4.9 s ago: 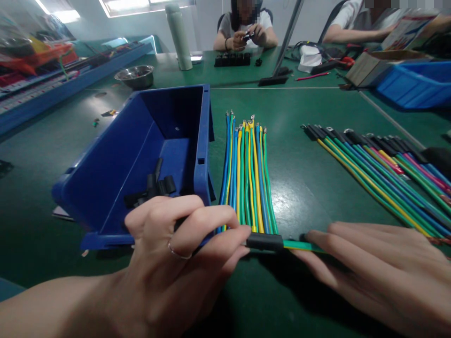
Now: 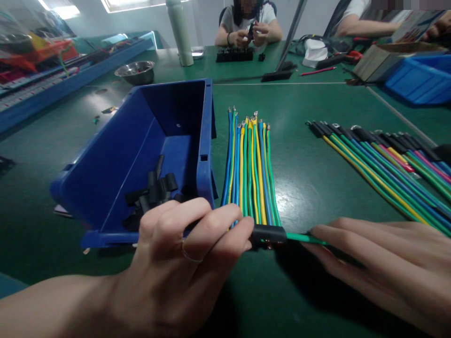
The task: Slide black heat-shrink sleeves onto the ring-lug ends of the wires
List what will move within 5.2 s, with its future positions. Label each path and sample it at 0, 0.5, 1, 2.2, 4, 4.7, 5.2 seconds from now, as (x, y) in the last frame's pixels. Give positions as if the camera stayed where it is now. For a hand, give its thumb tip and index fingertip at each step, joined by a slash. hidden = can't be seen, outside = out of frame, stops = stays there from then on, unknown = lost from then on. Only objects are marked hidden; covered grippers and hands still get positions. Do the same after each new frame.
green wire with ring lug: (321, 242) (330, 214) (329, 229) (340, 206) (357, 178) (359, 174) (357, 169)
black heat-shrink sleeve: (268, 236) (293, 178) (290, 177) (297, 145) (316, 127) (311, 127) (312, 125)
left hand: (229, 252)/(248, 226) (264, 316)/(268, 300) (285, 335)/(296, 285) (282, 334)/(287, 281) outside/(288, 280) (271, 332)/(289, 281) (283, 334)/(288, 280)

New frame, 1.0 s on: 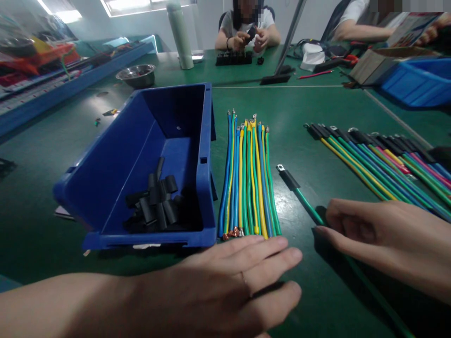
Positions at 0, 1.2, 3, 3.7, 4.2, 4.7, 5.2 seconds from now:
green wire with ring lug: (327, 231) (335, 208) (351, 181) (355, 176) (353, 172) stops
black heat-shrink sleeve: (289, 179) (293, 149) (310, 131) stops
left hand: (285, 336)/(295, 287) (282, 336)/(287, 283) outside/(288, 282) (271, 334)/(288, 283) (282, 336)/(288, 282) outside/(283, 295) (284, 330)/(288, 313)
right hand: (314, 230)/(341, 246) (327, 212)/(354, 234) (353, 190)/(377, 209) (343, 186)/(392, 208) (341, 193)/(377, 212) (296, 221)/(291, 225) (283, 253)/(277, 233)

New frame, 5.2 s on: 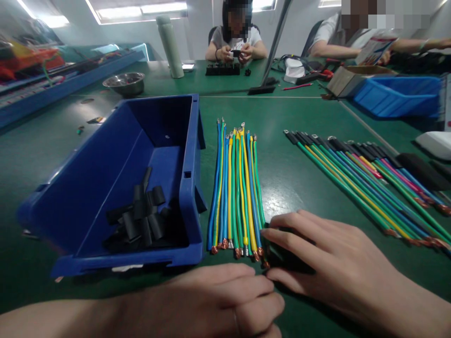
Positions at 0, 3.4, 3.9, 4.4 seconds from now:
blue wire with ring lug: hidden (308, 168) (294, 206) (295, 215)
right hand: (271, 263)/(265, 242) (307, 200)/(292, 208) (303, 218)/(287, 210) (297, 218)/(286, 226)

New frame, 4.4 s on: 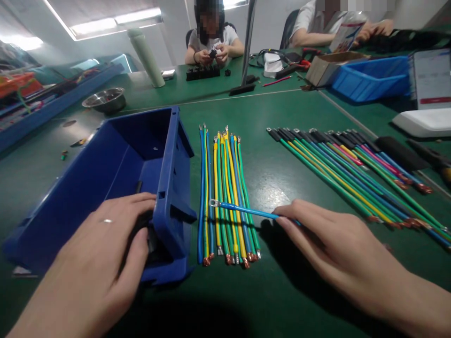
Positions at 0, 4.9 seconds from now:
blue wire with ring lug: (278, 218) (306, 242)
right hand: (280, 221)/(273, 229) (290, 248)/(301, 264)

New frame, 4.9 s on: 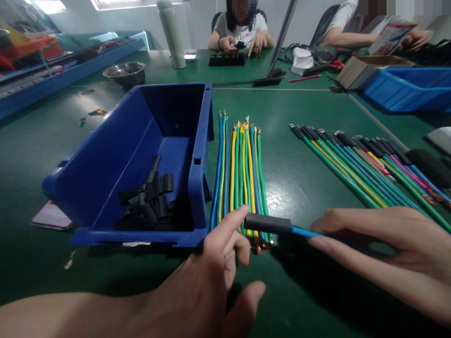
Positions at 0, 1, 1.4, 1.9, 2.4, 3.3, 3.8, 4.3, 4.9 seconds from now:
blue wire with ring lug: (324, 238) (326, 232) (330, 237) (331, 243) (333, 247) (336, 242) (335, 238) (330, 235) (329, 235)
black heat-shrink sleeve: (268, 223) (272, 220) (278, 222) (282, 226) (288, 228) (287, 227) (287, 224) (282, 222) (280, 222)
left hand: (251, 291)/(239, 212) (244, 272)/(252, 208) (246, 284)/(257, 209) (250, 292)/(258, 213) (251, 292)/(255, 211) (257, 298)/(257, 213) (255, 302)/(256, 208) (258, 299)/(249, 210) (259, 297)/(248, 210)
right hand: (308, 240)/(313, 259) (306, 239)/(288, 220) (315, 234)/(282, 211) (314, 239)/(281, 216) (310, 247)/(292, 226) (308, 241)/(285, 219) (312, 225)/(287, 224) (301, 226)/(278, 218) (293, 241)/(278, 212)

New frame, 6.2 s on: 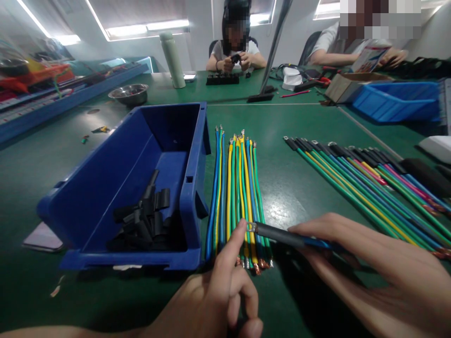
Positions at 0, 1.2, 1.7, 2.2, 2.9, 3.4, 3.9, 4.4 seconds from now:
blue wire with ring lug: (324, 245) (323, 243) (323, 234) (313, 231) (312, 233) (312, 233) (299, 215) (292, 220)
black heat-shrink sleeve: (278, 236) (277, 233) (279, 206) (274, 193) (273, 184) (275, 173) (268, 155) (270, 153)
left hand: (261, 326)/(242, 223) (250, 329)/(244, 230) unknown
right hand: (301, 248)/(286, 241) (299, 249)/(281, 220) (305, 233)/(306, 235) (304, 219)/(287, 214) (310, 232)/(290, 210) (314, 227)/(284, 215) (308, 223)/(283, 217) (300, 257)/(281, 234)

